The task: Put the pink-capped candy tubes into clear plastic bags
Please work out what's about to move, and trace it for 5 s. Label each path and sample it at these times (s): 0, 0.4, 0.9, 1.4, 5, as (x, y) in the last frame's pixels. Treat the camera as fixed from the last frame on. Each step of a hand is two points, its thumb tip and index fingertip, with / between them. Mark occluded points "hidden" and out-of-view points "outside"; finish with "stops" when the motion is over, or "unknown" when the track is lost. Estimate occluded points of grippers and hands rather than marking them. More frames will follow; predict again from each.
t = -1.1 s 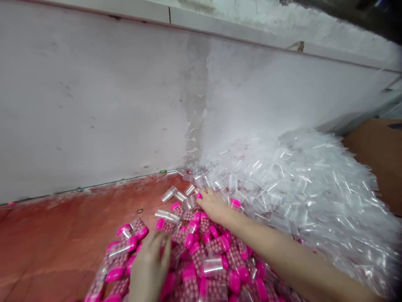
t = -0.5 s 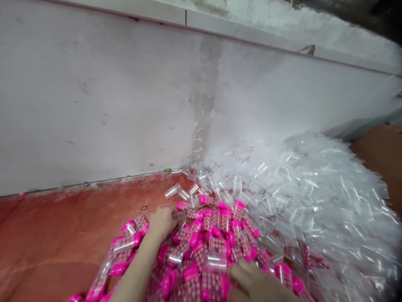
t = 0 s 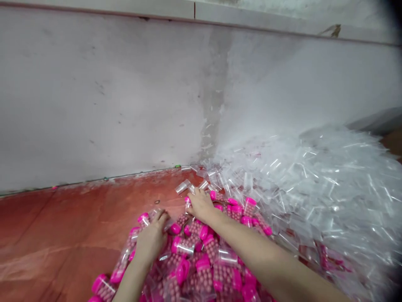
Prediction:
bunch of empty clear tubes: (165, 221) (163, 224) (152, 264) (227, 231) hidden
left hand: (162, 230)/(171, 219) (168, 230)/(168, 228) (158, 262)/(159, 262) unknown
right hand: (186, 208)/(187, 197) (188, 207)/(185, 202) (167, 283)/(166, 265) (219, 248)/(216, 223) (206, 196)/(200, 192)

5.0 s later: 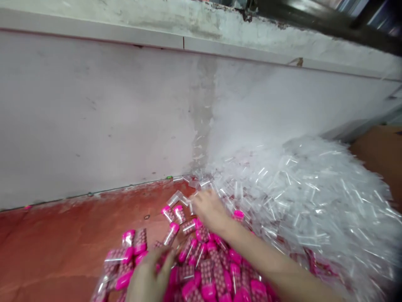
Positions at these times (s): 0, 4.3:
right hand: (199, 208)/(193, 203) (231, 229)/(225, 226)

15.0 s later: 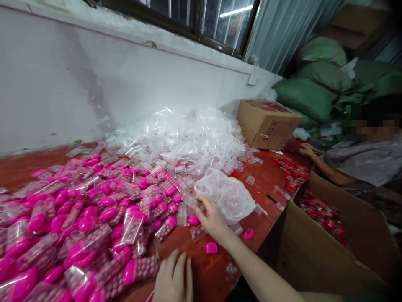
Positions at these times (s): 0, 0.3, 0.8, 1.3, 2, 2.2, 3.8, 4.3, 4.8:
pink printed wrapper: (151, 297) (151, 297) hidden hidden hidden hidden hidden hidden outside
uncapped clear tube with pink candies: (198, 233) (198, 233) (198, 233) (198, 225) (229, 223) (259, 218) hidden hidden hidden
crumpled translucent plastic bag: (225, 195) (225, 195) (225, 195) (225, 195) (225, 195) (225, 195) (220, 180) (223, 187) (223, 187)
left hand: (183, 265)/(185, 254) (183, 237)/(186, 231) (186, 225)/(189, 221) unknown
right hand: (195, 207)/(193, 200) (206, 223)/(197, 220) (203, 233)/(198, 226) (206, 231)/(199, 220) (231, 225)/(225, 215) (265, 223)/(254, 213) (229, 191)/(227, 188) (212, 227)/(204, 221) outside

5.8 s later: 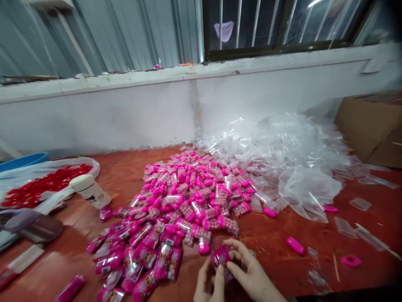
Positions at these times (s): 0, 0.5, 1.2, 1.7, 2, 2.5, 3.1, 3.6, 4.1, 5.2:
pink printed wrapper: (220, 258) (217, 260) (207, 256) (205, 254) (189, 247) (196, 232) (203, 231) (207, 230) (212, 222) (201, 238)
pink-capped candy tube: hidden hidden hidden hidden (202, 231) (211, 235) (213, 236) (216, 237) (219, 230) (206, 243)
right hand: (225, 262)/(222, 246) (221, 256)/(215, 245) (213, 243)/(210, 237) (209, 241)/(202, 236) (200, 239)/(198, 229) (212, 223)/(210, 232) (212, 234)/(209, 223) (215, 239)/(208, 229) (219, 231)/(214, 217) (211, 247)/(205, 243)

